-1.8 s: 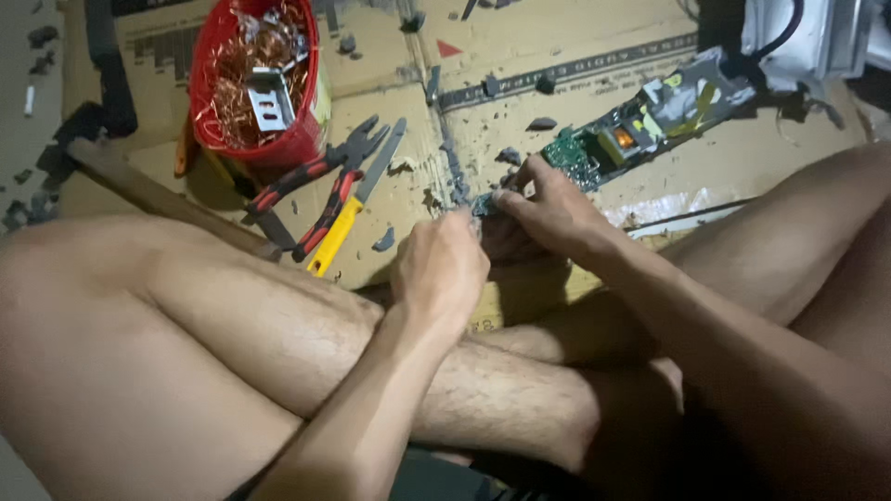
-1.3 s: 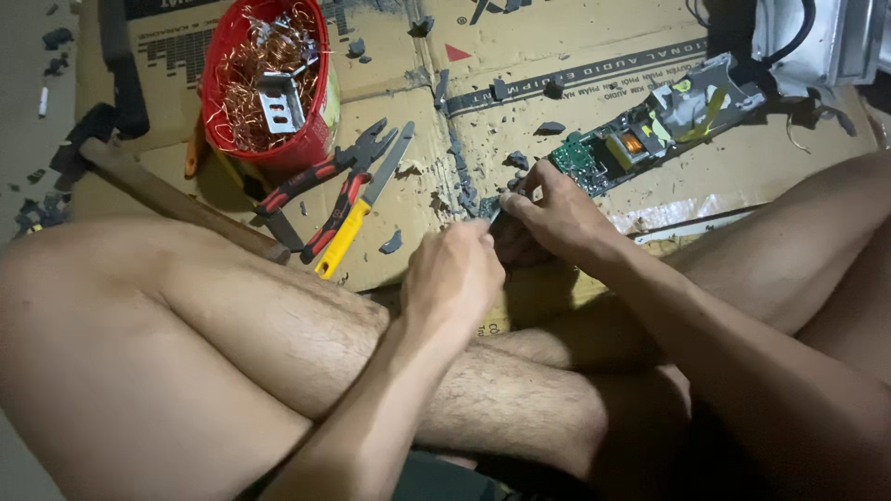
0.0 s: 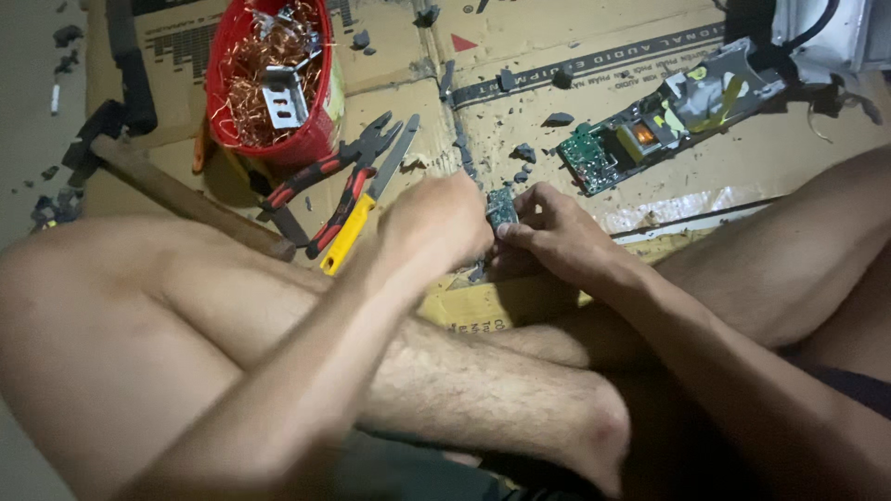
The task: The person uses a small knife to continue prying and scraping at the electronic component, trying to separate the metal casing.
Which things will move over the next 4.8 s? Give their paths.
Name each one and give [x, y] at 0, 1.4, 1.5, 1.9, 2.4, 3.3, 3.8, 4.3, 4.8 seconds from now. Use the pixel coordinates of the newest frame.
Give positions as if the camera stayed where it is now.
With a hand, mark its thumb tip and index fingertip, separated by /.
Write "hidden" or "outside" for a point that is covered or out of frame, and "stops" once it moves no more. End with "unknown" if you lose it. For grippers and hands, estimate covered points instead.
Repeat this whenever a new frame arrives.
small metal prying knife: hidden hidden hidden hidden hidden [486, 214] [477, 196] [479, 202] [481, 208]
left hand: [471, 222]/[468, 218] [491, 246]/[494, 244] [495, 242]/[492, 239] [488, 260]/[490, 254] [491, 251]/[501, 254] [470, 258]/[483, 256] [470, 221]/[485, 220] [486, 239]/[493, 226] [485, 253]/[502, 238]
right hand: [497, 232]/[511, 215] [500, 229]/[512, 216] [492, 228]/[510, 214] [493, 229]/[508, 214] [497, 222]/[514, 210] [481, 238]/[501, 222] [501, 227]/[496, 202] [490, 222]/[502, 202] [496, 222]/[507, 207]

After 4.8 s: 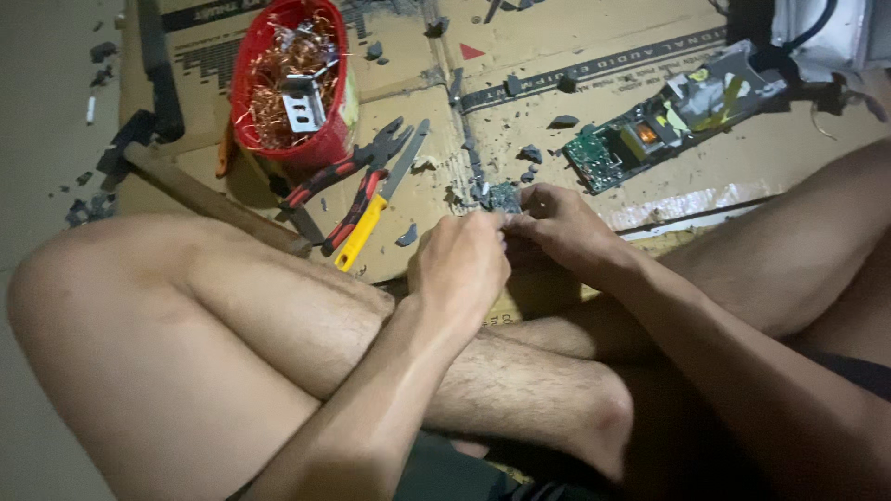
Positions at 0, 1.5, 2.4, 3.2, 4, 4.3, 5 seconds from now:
small green circuit board piece: [504, 199] [512, 213] [526, 208] [513, 210] stops
left hand: [491, 247]/[508, 234] [494, 232]/[496, 217] [510, 236]/[513, 238] [497, 243]/[501, 229] [529, 216]/[520, 216] [499, 267]/[511, 252] [490, 247]/[492, 241]
right hand: [504, 221]/[514, 207] [526, 221]/[513, 202] [533, 218]/[522, 203] [525, 216]/[527, 214] stops

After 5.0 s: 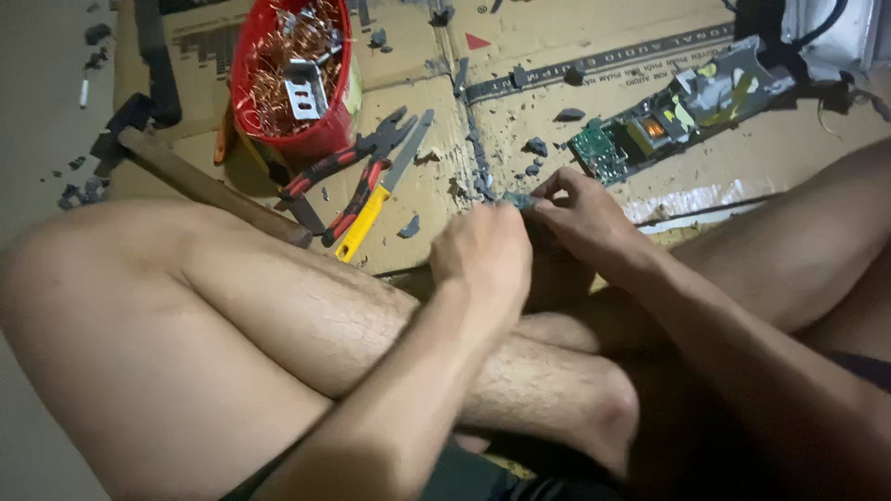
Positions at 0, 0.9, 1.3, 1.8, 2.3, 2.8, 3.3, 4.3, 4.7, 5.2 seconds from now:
small green circuit board piece: [518, 202] [534, 202] [530, 200] [526, 197] [527, 198] [527, 198] [532, 200] [542, 193] [528, 219] [524, 214]
small metal prying knife: hidden hidden hidden hidden hidden hidden hidden [524, 212] [523, 239] [519, 228]
left hand: [498, 239]/[498, 233] [511, 237]/[519, 227] [517, 211]/[525, 207] [511, 224]/[519, 225] [522, 213]/[521, 221] [516, 227]/[519, 233] [514, 223]/[518, 227] [505, 246]/[512, 223] [507, 278]/[518, 264] [499, 266]/[505, 242]
right hand: [527, 210]/[530, 203] [538, 208]/[541, 202] [539, 205]/[542, 201] [537, 208]/[541, 202] [535, 209]/[543, 201] [537, 207]/[545, 199] [534, 208]/[537, 202] [539, 212]/[547, 213] [519, 243]/[524, 246] [517, 232]/[528, 231]

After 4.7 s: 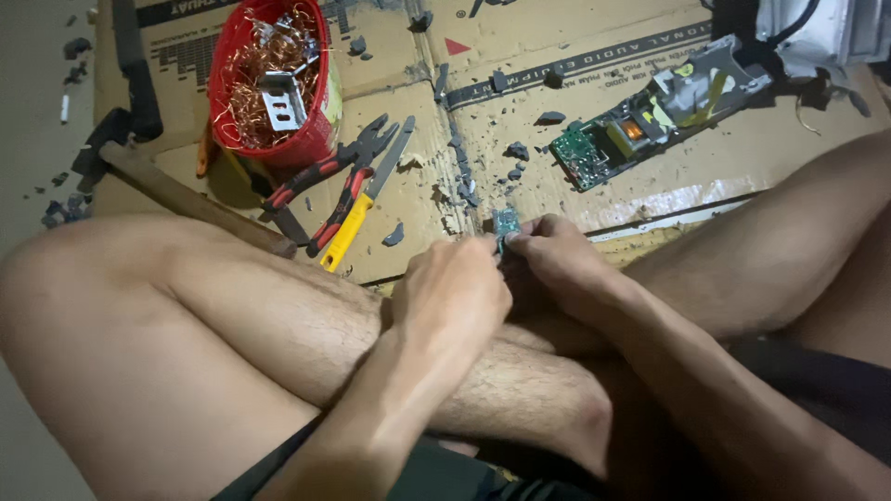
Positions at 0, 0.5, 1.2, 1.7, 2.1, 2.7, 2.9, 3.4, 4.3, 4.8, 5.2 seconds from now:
small metal prying knife: [498, 246] [494, 235] [495, 233] hidden hidden hidden hidden hidden hidden [500, 225] [497, 226]
left hand: [482, 287]/[495, 271] [474, 274]/[482, 249] [472, 272]/[487, 256] [477, 267]/[487, 251] [483, 270]/[491, 258] [481, 271]/[490, 264] [495, 250]/[499, 267] [494, 261]/[501, 250] [487, 263]/[495, 250] [495, 250]/[498, 236] [494, 248]/[497, 237]
right hand: [497, 249]/[503, 251] [495, 237]/[508, 236] [503, 238]/[511, 235] [503, 232]/[511, 231] [502, 227]/[514, 226] [500, 232]/[513, 229] [495, 231]/[509, 227] [506, 228]/[519, 225] stops

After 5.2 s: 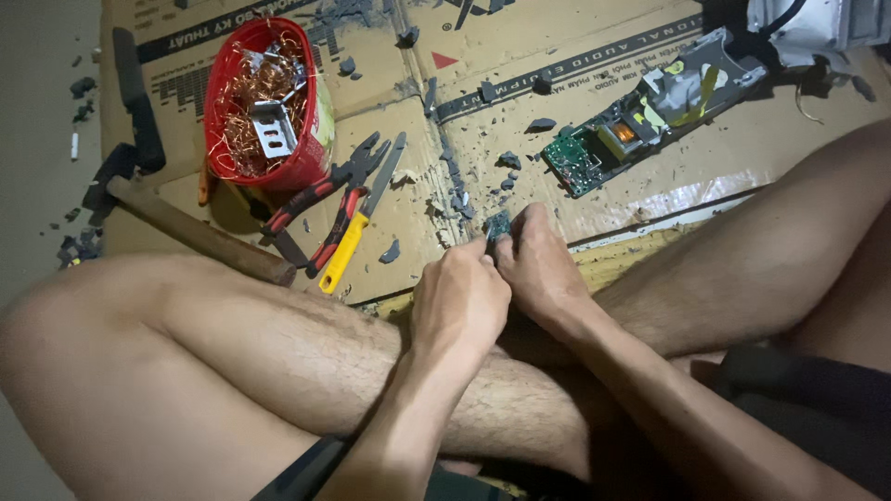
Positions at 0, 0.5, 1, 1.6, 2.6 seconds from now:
small green circuit board piece: [497, 225] [495, 222] [515, 214] [501, 222] [503, 230]
left hand: [485, 263]/[490, 250] [485, 257]/[493, 245] [480, 248]/[477, 233] [495, 268]/[493, 251] [468, 257]/[476, 251]
right hand: [499, 240]/[513, 234] [492, 233]/[508, 226] [528, 222]/[532, 220] [506, 234]/[517, 231] [518, 224]/[513, 221]

